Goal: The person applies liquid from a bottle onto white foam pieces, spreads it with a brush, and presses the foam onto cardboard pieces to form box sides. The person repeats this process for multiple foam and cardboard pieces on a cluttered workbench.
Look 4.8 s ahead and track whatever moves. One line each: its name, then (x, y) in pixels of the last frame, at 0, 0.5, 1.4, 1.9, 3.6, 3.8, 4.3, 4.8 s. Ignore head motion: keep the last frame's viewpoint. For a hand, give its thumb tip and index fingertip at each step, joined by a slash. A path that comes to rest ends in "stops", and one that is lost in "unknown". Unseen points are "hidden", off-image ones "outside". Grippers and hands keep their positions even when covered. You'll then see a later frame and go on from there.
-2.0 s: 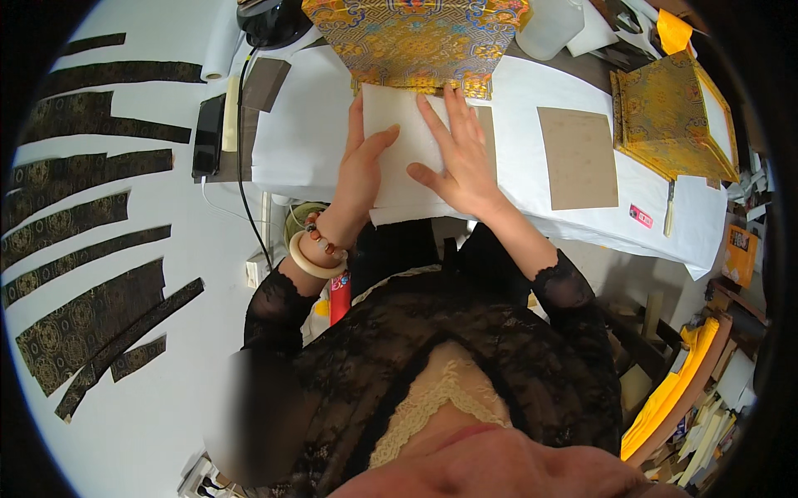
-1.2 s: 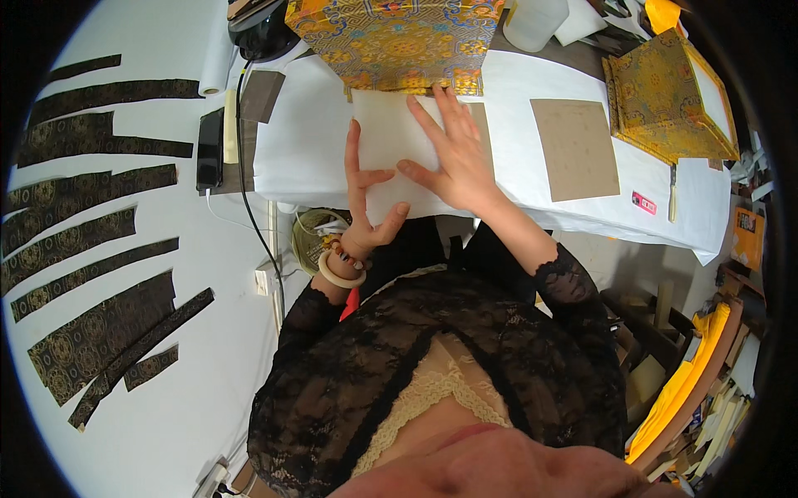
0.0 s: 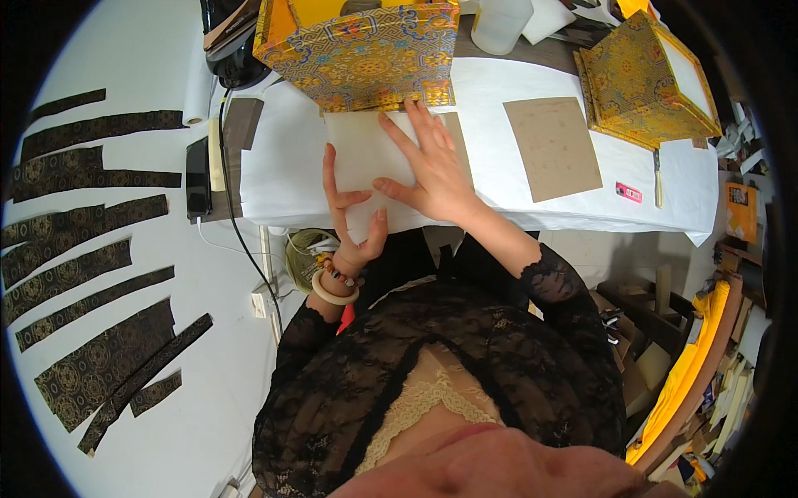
left hand: (380, 208)/(368, 191) (388, 209)/(366, 190) (388, 208)/(365, 192) (388, 207)/(367, 192) (379, 195)/(360, 178) stops

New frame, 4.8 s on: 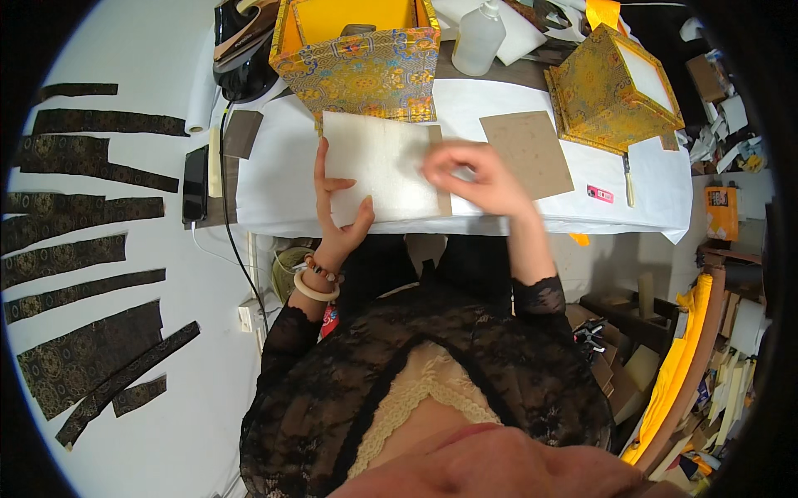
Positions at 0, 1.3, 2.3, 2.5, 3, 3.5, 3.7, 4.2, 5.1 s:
white foam wedge: (379, 168) (380, 164) (334, 173) (322, 173) (317, 177) (333, 177) (334, 173) (353, 166) (370, 165)
left hand: (367, 196)/(351, 184) (367, 197)/(352, 184) (329, 189)/(331, 148) (366, 185)/(350, 152) (313, 177)/(351, 149) (311, 166)/(355, 139) (325, 166)/(354, 136) (360, 157)/(348, 122) (352, 168)/(345, 127)
right hand: (432, 180)/(424, 163) (465, 102)/(469, 103) (387, 175)/(388, 124) (379, 174)/(384, 119) (374, 175)/(380, 121) (373, 174)/(380, 121) (373, 175)/(379, 121) (371, 179)/(377, 125) (366, 183)/(388, 126)

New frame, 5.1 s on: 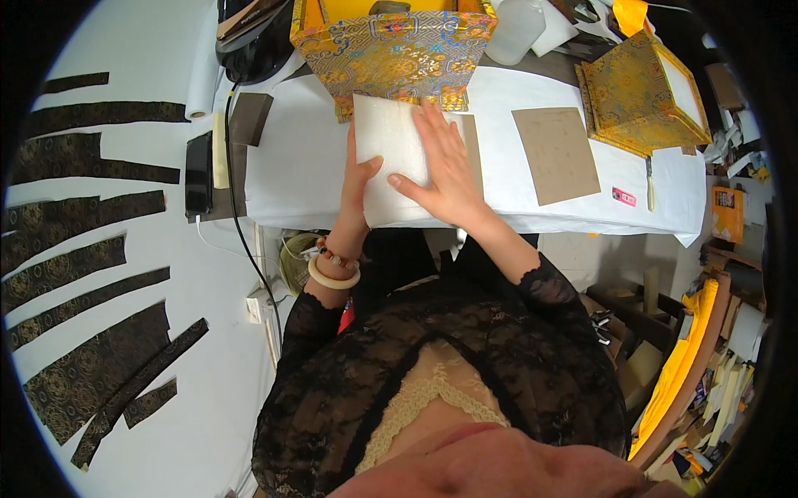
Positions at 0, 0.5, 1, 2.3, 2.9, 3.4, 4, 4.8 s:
white foam wedge: (401, 161) (404, 163) (410, 163) (488, 194) (400, 174) (368, 179) stops
brown cardboard backing panel: (473, 149) (473, 149) (473, 149) (484, 169) (426, 158) (409, 173) stops
brown cardboard panel: (556, 154) (556, 154) (556, 154) (563, 158) (545, 167) (598, 200) stops
left hand: (379, 161)/(368, 114) (376, 164)/(370, 125) (379, 164)/(355, 100) (471, 236)/(480, 214) (459, 227)/(449, 194) (574, 196)/(588, 177) (694, 102)/(651, 66) unknown
right hand: (394, 177)/(418, 115) (399, 170)/(444, 115) (389, 178)/(411, 114) (589, 195)/(590, 187) (548, 208)/(553, 189) (699, 97)/(698, 94) (687, 103)/(687, 94) unknown

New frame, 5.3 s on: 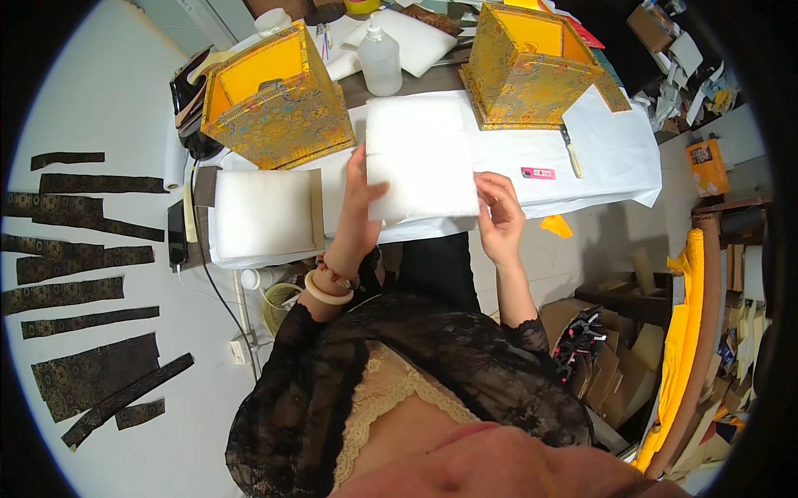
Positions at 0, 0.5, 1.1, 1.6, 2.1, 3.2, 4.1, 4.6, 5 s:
brown cardboard panel: hidden hidden (404, 167) (422, 139) (422, 139) (416, 201) (386, 196) (384, 186) (382, 178)
white foam wedge: (421, 158) (388, 155) (304, 200) (362, 160) (443, 131) (398, 155) (427, 191) stops
left hand: (382, 183)/(374, 143) (358, 168)/(355, 149) (261, 225)/(276, 206) (340, 190)/(331, 172) (366, 211)/(359, 189) (371, 188)/(355, 168) (406, 214)/(358, 180) (420, 196)/(370, 172) (424, 191)/(368, 155)
right hand: (478, 198)/(475, 179) (438, 186)/(441, 145) (447, 195)/(446, 186) (437, 210)/(453, 158) (485, 118)/(488, 95) (410, 115)/(402, 95) (447, 191)/(449, 149) (449, 196)/(459, 156) (448, 195)/(462, 151)

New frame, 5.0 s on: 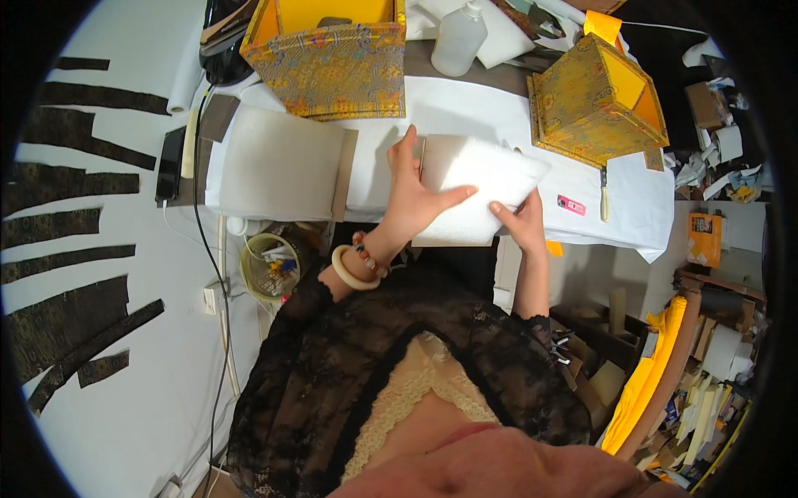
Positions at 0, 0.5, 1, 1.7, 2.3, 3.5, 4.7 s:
brown cardboard panel: (425, 162) (417, 164) (414, 181) (514, 174) (488, 162) (448, 211) (479, 198)
white foam wedge: (476, 189) (486, 191) (486, 189) (432, 174) (427, 166) (452, 154) (398, 173)
translucent glue bottle with yellow label: (459, 41) (459, 41) (459, 41) (459, 41) (459, 41) (459, 41) outside
left hand: (472, 193)/(417, 132) (459, 241)/(422, 114) (459, 239)/(425, 120) (406, 192)/(384, 114) (402, 165)/(395, 134) (435, 151)/(399, 108) (348, 163)/(396, 151)
right hand: (489, 202)/(512, 160) (487, 237)/(533, 165) (485, 238)/(526, 163) (487, 237)/(532, 147) (466, 199)/(483, 151) (494, 159)/(498, 142) outside

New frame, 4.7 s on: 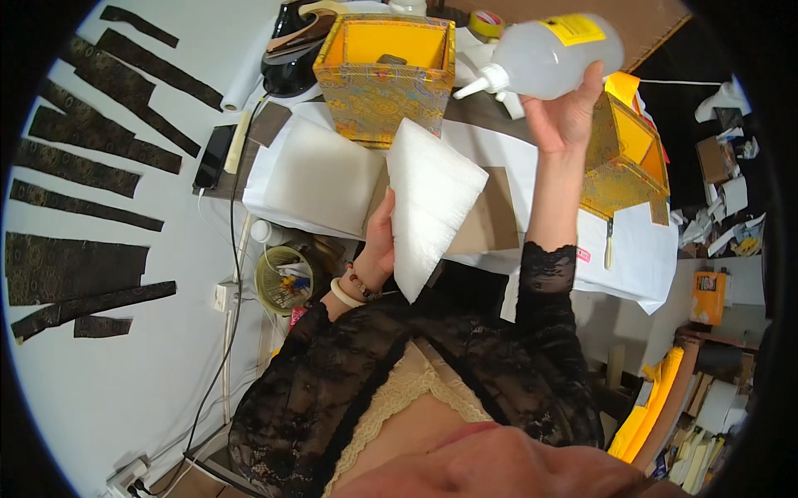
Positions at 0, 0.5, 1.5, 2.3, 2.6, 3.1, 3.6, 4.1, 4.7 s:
white foam wedge: (428, 203) (450, 223) hidden (434, 209) (436, 207) (441, 202) (444, 198) (445, 205) (459, 221)
translucent glue bottle with yellow label: (554, 57) (573, 81) (579, 95) (607, 136) (609, 150) (580, 184) (568, 233) (571, 182) (576, 113)
left hand: (386, 186)/(428, 184) (399, 194)/(448, 191) unknown
right hand: (598, 63)/(546, 23) (626, 97)/(595, 29) (618, 113)/(614, 53) (639, 170)/(637, 97) (645, 191)/(638, 112) (634, 246)/(600, 115) (634, 306)/(599, 158) (625, 243)/(598, 117) (619, 145)/(622, 82)

